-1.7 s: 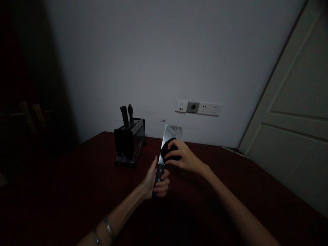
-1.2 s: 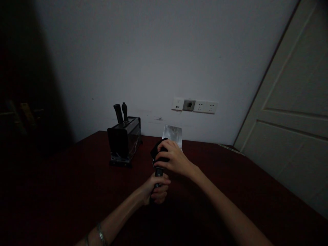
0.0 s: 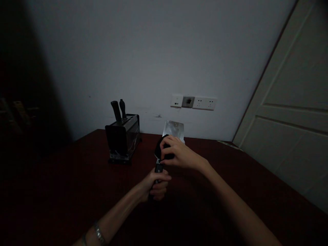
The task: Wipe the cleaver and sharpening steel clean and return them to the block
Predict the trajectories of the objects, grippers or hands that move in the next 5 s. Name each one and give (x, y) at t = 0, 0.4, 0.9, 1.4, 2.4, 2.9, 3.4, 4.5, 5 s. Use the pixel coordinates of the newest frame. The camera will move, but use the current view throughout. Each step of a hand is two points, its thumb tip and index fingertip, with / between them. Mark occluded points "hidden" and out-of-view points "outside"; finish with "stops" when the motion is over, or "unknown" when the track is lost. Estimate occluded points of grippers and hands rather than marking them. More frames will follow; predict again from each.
cleaver with black handle: (171, 133) (170, 133) (171, 132) (171, 133) (166, 146) (167, 144) (161, 140) (166, 151) (161, 150)
black and white cloth: (161, 147) (160, 147) (160, 146) (160, 148) (176, 137) (193, 135) (189, 134) (173, 138) (170, 145)
left hand: (170, 178)/(163, 177) (171, 180)/(164, 177) (171, 181)/(163, 177) (171, 182)/(163, 178) (159, 162)/(166, 173) (161, 157)/(165, 169) (170, 154)/(166, 159) (173, 165)/(172, 169) (171, 162)/(170, 165)
right hand: (161, 164)/(163, 161) (158, 163)/(160, 160) (158, 163)/(159, 160) (159, 164)/(161, 160) (181, 127)/(181, 128) (200, 124)/(198, 126) (195, 126)/(193, 126) (177, 141)/(170, 136) (171, 156)/(164, 151)

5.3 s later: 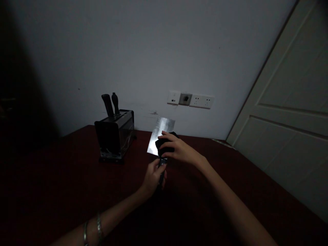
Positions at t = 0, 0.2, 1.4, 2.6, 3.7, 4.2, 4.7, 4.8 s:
cleaver with black handle: (155, 149) (155, 147) (155, 141) (161, 145) (165, 137) (165, 127) (168, 118) (168, 116)
black and white cloth: (165, 145) (166, 145) (164, 143) (197, 142) (181, 166) stops
left hand: (167, 163)/(166, 166) (167, 162)/(166, 166) (166, 160)/(165, 164) (167, 162)/(165, 165) (173, 155)/(173, 156) (173, 134)/(178, 138) (172, 121)/(183, 122) (172, 119)/(184, 119)
right hand: (165, 156)/(159, 153) (167, 157)/(160, 151) (165, 154)/(163, 155) (199, 131)/(200, 131) (184, 164)/(181, 148) (175, 162)/(173, 144) (178, 141)/(172, 126) (180, 135)/(174, 120)

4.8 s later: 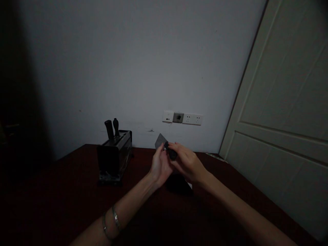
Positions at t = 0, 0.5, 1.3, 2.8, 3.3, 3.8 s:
cleaver with black handle: (162, 143) (172, 140) (144, 162) (113, 113) (115, 115) (115, 115)
left hand: (166, 145)/(176, 145) (166, 131)/(165, 128) (152, 135)/(153, 132) (73, 161)/(65, 166) (74, 170)/(65, 170) (74, 170)/(65, 170)
right hand: (173, 160)/(167, 147) (180, 122)/(178, 111) (145, 124)/(146, 109) (108, 84)/(115, 88) (109, 86)/(116, 88) (112, 88)/(116, 90)

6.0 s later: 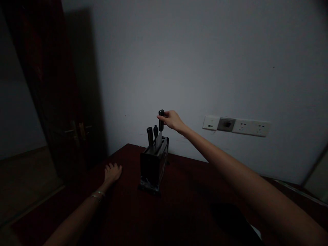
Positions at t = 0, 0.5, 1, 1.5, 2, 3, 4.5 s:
sharpening steel with black handle: (156, 133) (156, 133) (156, 133) (156, 133) (156, 133) (156, 133) (160, 125)

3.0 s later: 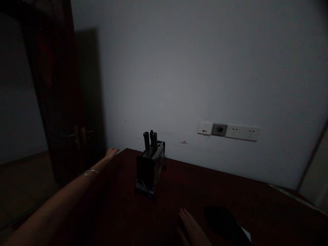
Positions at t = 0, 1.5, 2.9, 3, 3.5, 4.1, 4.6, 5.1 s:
sharpening steel with black handle: (152, 136) (154, 130) (155, 115) (156, 112) (174, 108) (213, 134) (225, 169) (232, 178)
right hand: (180, 231)/(176, 214) (182, 230)/(176, 216) (180, 229)/(175, 216) (181, 229)/(175, 216) (191, 203)/(187, 196) (217, 164)/(198, 162) (229, 165)/(210, 164) (232, 173)/(218, 174)

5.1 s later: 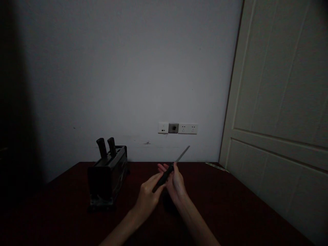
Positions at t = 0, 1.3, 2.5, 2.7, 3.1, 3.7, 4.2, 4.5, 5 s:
black and white cloth: (171, 204) (183, 196) (170, 182) (173, 183) (180, 183) (178, 185) (178, 184) (179, 184) (178, 181)
sharpening steel with black handle: (173, 165) (175, 185) (174, 183) (175, 183) (177, 182) (174, 179) (174, 177) (175, 176) (176, 187)
left hand: (164, 185)/(167, 173) (181, 211)/(185, 208) (167, 174)/(168, 177) (168, 177)/(167, 180) (175, 185)/(179, 186) (177, 192)/(181, 185) (179, 189)/(182, 184) (180, 186)/(181, 183) (179, 182)/(179, 180)
right hand: (174, 162)/(165, 166) (179, 194)/(173, 210) (178, 194)/(172, 209) (180, 192)/(173, 204) (181, 190)/(174, 203) (180, 191)/(174, 207) (180, 190)/(173, 204) stops

